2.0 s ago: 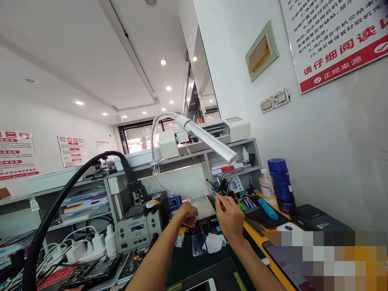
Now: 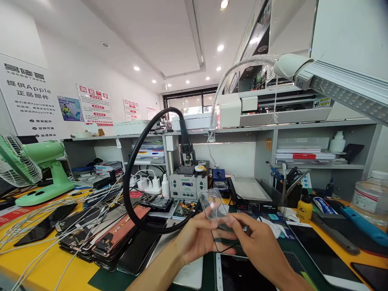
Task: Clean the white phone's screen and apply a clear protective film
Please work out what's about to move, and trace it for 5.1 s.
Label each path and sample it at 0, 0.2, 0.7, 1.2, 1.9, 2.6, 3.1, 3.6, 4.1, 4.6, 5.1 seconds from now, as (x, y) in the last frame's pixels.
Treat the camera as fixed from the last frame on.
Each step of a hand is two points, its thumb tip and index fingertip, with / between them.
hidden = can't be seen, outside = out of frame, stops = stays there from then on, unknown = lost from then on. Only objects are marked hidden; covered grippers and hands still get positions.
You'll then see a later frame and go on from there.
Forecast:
clear screen protector film: (218, 220) (219, 221) (220, 221) (224, 217) (230, 218) (217, 211) (214, 208) (213, 206) (220, 210) (224, 208) (230, 213)
left hand: (218, 226)/(222, 204) (220, 235)/(222, 204) (220, 239)/(224, 208) (207, 204)/(225, 210) (218, 216)/(226, 230) (212, 210)/(217, 212) (212, 210)/(215, 211) (214, 210)/(219, 214) (193, 198)/(216, 205) (212, 211)/(212, 205) (196, 202)/(199, 200)
right hand: (231, 219)/(224, 218) (234, 213)/(229, 214) (237, 206)/(232, 212) (242, 202)/(237, 206) (241, 203)/(237, 206) (238, 204)/(232, 211) (235, 222)/(230, 202) (227, 229)/(225, 208) (228, 222)/(230, 202) (232, 215)/(234, 199) (235, 213)/(237, 196)

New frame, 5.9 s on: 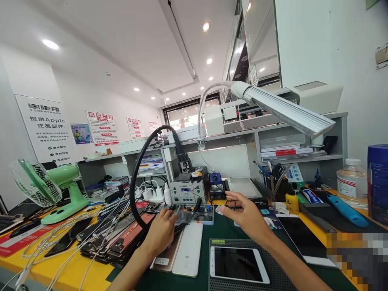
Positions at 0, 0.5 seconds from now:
clear screen protector film: (223, 206) (227, 216)
right hand: (221, 205)/(225, 191) (233, 226)/(229, 203)

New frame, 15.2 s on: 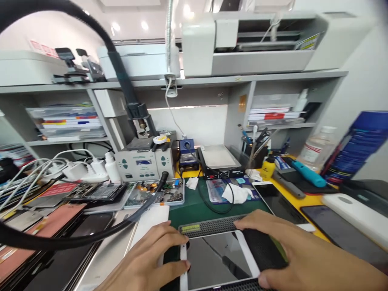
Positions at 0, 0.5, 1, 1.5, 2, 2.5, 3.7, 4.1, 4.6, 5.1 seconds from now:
clear screen protector film: (218, 259) (222, 265) (236, 282) stops
left hand: (176, 277)/(189, 267) outside/(202, 269) outside/(197, 262) outside/(209, 278) outside/(223, 274) outside/(243, 275) outside/(237, 249) outside/(245, 271) outside/(258, 259) outside/(238, 247)
right hand: (267, 281)/(240, 224) (263, 256)/(239, 221) (265, 246)/(240, 219) (265, 239)/(241, 218) (262, 233)/(240, 214) (263, 230)/(242, 214) (260, 226)/(241, 211) stops

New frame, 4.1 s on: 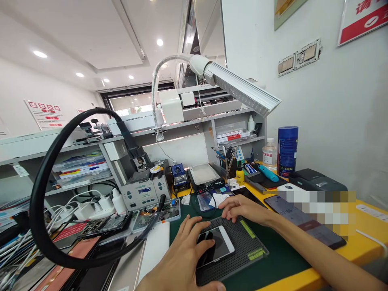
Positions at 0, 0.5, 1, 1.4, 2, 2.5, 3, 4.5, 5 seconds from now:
left hand: outside/(220, 243) (235, 279)/(228, 235) (221, 287)/(215, 231) outside/(220, 231) outside/(202, 241) outside/(196, 266) (199, 283)/(205, 263) (213, 269)/(220, 240) (193, 219)/(195, 207)
right hand: (228, 215)/(218, 209) (229, 216)/(220, 211) (228, 216)/(219, 211) (226, 215)/(218, 210) (227, 213)/(218, 209) (226, 212)/(218, 210) (227, 213)/(220, 210) (233, 197)/(230, 193) (208, 182)/(212, 187)

